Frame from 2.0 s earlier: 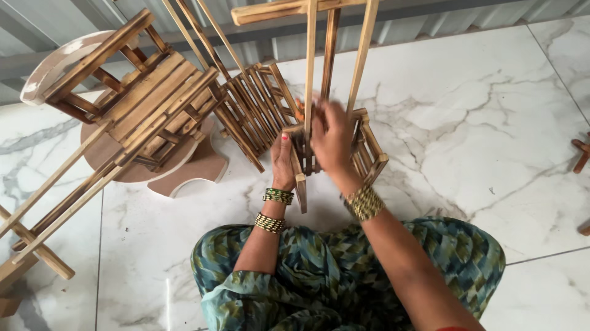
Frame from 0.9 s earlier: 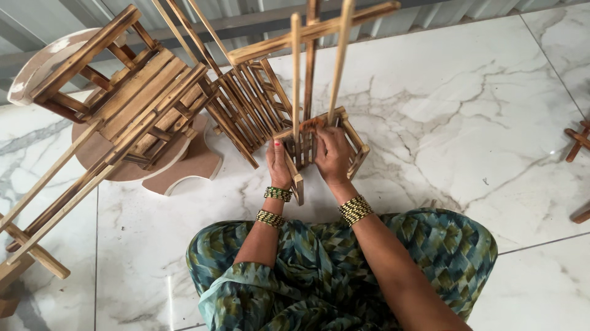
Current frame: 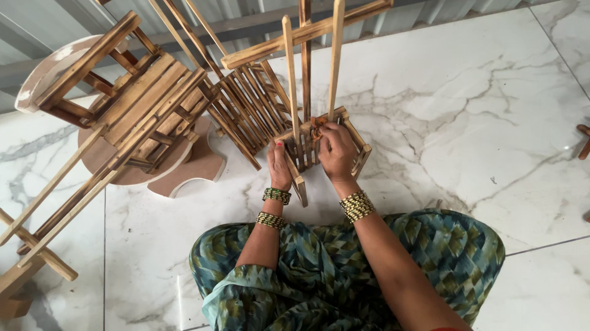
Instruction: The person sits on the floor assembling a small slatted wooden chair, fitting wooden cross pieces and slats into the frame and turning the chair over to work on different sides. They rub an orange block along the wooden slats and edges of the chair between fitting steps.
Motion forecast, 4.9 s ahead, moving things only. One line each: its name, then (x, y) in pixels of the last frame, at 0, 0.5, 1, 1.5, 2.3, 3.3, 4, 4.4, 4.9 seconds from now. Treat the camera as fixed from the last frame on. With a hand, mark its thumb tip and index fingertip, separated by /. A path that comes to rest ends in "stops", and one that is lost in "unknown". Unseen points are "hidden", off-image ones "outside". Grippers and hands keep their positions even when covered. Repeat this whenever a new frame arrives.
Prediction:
small orange rubbing pad: (317, 126) (308, 133) (310, 149) (325, 128) (309, 115) (345, 109) (341, 138) (341, 120) (352, 120)
left hand: (277, 137)/(277, 129) (278, 134)/(279, 126) (276, 133)/(275, 125) (279, 134)/(277, 129) (282, 131)/(279, 124) (279, 132)/(277, 127) (277, 130)/(280, 122) (312, 184)/(268, 131) (310, 168)/(268, 123)
right hand: (327, 134)/(325, 129) (319, 137)/(317, 130) (321, 150)/(316, 143) (325, 118)/(329, 115) (310, 116)/(306, 111) (348, 110)/(338, 107) (338, 133)/(334, 134) (348, 115)/(338, 119) (348, 126)/(351, 123)

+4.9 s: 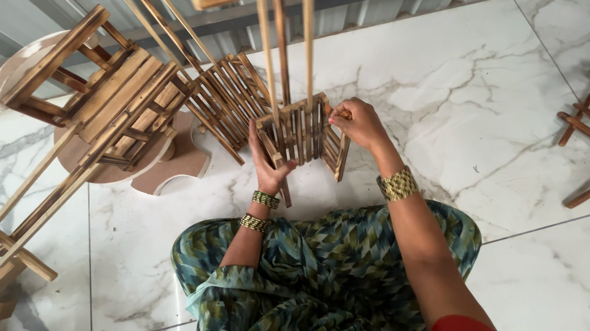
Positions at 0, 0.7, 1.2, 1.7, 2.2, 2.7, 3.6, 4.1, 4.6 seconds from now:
small slatted wooden chair frame with long poles: (299, 131) (303, 130) (301, 133) (294, 118) (307, 119) (297, 117) (275, 110) (293, 123) (273, 112)
small orange rubbing pad: (336, 113) (286, 98) (291, 90) (283, 116) (270, 135) (307, 127) (314, 126) (322, 54) (305, 148)
left hand: (294, 162)/(250, 117) (280, 158)/(249, 109) (286, 158)/(250, 107) (260, 140)/(233, 94) (257, 147)/(246, 94) (273, 139)/(236, 95) (254, 138)/(210, 104) (281, 147)/(233, 105) (246, 141)/(209, 107)
right hand: (332, 119)/(335, 115) (294, 128)/(286, 108) (303, 105)/(298, 99) (301, 125)/(300, 122) (278, 140)/(267, 130) (317, 135)/(312, 122) (312, 136)/(310, 128) (309, 93)/(309, 62) (307, 157)/(304, 153)

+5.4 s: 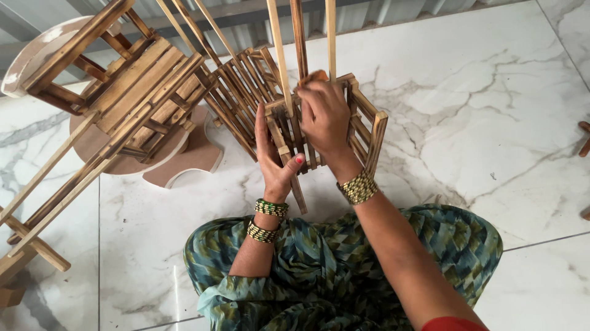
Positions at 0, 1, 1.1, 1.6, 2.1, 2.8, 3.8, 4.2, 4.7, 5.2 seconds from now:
small slatted wooden chair frame with long poles: (315, 127) (296, 108) (300, 112) (302, 108) (321, 112) (326, 117) (329, 125) (329, 122) (330, 123) (326, 116)
small orange rubbing pad: (315, 79) (306, 147) (301, 125) (297, 153) (281, 139) (283, 141) (275, 121) (291, 128) (288, 129) (289, 153)
left hand: (301, 158)/(261, 106) (272, 139)/(231, 94) (272, 137)/(238, 94) (260, 132)/(236, 84) (262, 125)/(251, 78) (276, 134)/(262, 78) (294, 160)/(268, 92) (273, 139)/(265, 89) (280, 144)/(268, 80) (272, 136)/(259, 79)
right hand: (307, 98)/(304, 93) (307, 148)/(306, 145) (308, 125)/(305, 119) (300, 149)/(297, 137) (288, 141)/(280, 131) (283, 144)/(277, 140) (286, 132)/(277, 130) (300, 137)/(295, 122) (296, 150)/(282, 141) (299, 164)/(294, 159)

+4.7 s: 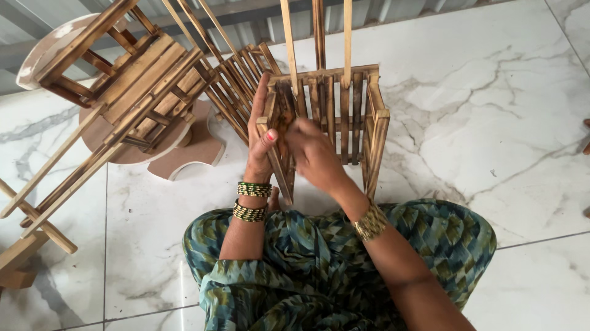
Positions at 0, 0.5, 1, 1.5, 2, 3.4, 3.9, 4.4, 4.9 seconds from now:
small slatted wooden chair frame with long poles: (324, 116) (321, 110) (320, 101) (319, 96) (321, 89) (311, 97) (317, 101) (317, 105) (314, 108)
small orange rubbing pad: (286, 122) (287, 147) (286, 140) (289, 149) (290, 148) (296, 162) (280, 118) (292, 118) (307, 143)
left hand: (274, 135)/(266, 75) (267, 127)/(257, 74) (270, 128)/(255, 62) (262, 120)/(247, 57) (269, 124)/(251, 53) (265, 108)/(243, 59) (268, 100)/(263, 70) (276, 126)/(258, 80) (283, 125)/(255, 79)
right hand: (293, 144)/(280, 135) (296, 157)/(292, 153) (293, 158)/(286, 154) (289, 163)/(286, 139) (297, 159)/(289, 154) (299, 166)/(296, 163) (281, 141)/(276, 137) (289, 137)/(286, 137) (314, 148)/(307, 137)

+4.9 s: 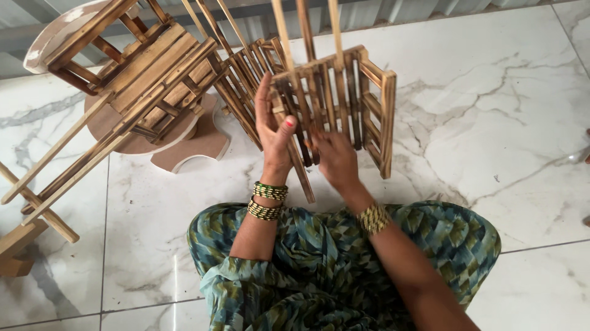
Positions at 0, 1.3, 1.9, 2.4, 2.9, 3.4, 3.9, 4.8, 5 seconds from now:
small slatted wooden chair frame with long poles: (324, 106) (311, 108) (290, 92) (303, 78) (307, 77) (309, 74) (309, 75) (326, 70) (326, 85)
small orange rubbing pad: (313, 141) (313, 76) (331, 144) (344, 126) (319, 144) (323, 140) (307, 151) (299, 157) (304, 144)
left hand: (294, 121)/(266, 73) (293, 118)/(254, 75) (238, 90)/(225, 63) (251, 82)/(235, 48) (243, 92)/(234, 49) (241, 92)/(234, 43) (232, 94)/(234, 42) (266, 91)/(253, 33) (263, 106)/(260, 50)
right hand: (320, 147)/(314, 134) (319, 92)/(315, 78) (336, 147)/(332, 140) (348, 138)/(343, 134) (326, 154)/(323, 150) (327, 153)/(328, 139) (320, 168)/(312, 161) (313, 157)/(306, 151) (304, 150)/(303, 132)

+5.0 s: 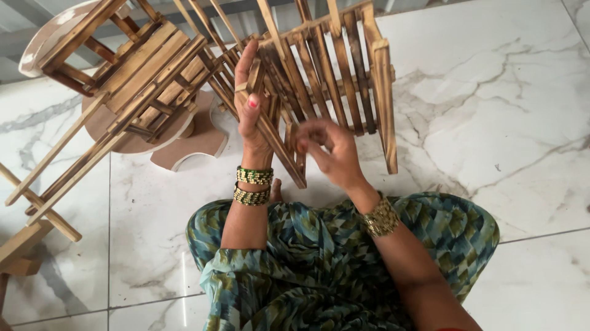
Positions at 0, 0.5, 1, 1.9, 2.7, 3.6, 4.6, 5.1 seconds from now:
small slatted wooden chair frame with long poles: (318, 78) (325, 89) (337, 104) (326, 106) (318, 107) (319, 111) (319, 110) (315, 115)
small orange rubbing pad: (300, 138) (282, 119) (295, 108) (273, 84) (324, 69) outside (324, 22) (319, 37)
left hand: (254, 101)/(252, 45) (256, 111)/(255, 51) (286, 129)/(270, 62) (301, 147)/(255, 78) (312, 146)/(261, 84) (311, 152)/(266, 91) (316, 158)/(265, 95) (307, 155)/(268, 96)
right hand: (300, 144)/(298, 127) (289, 117)/(284, 116) (303, 117)/(302, 101) (289, 103)/(279, 90) (328, 85)/(324, 79) outside outside (330, 57)/(317, 47)

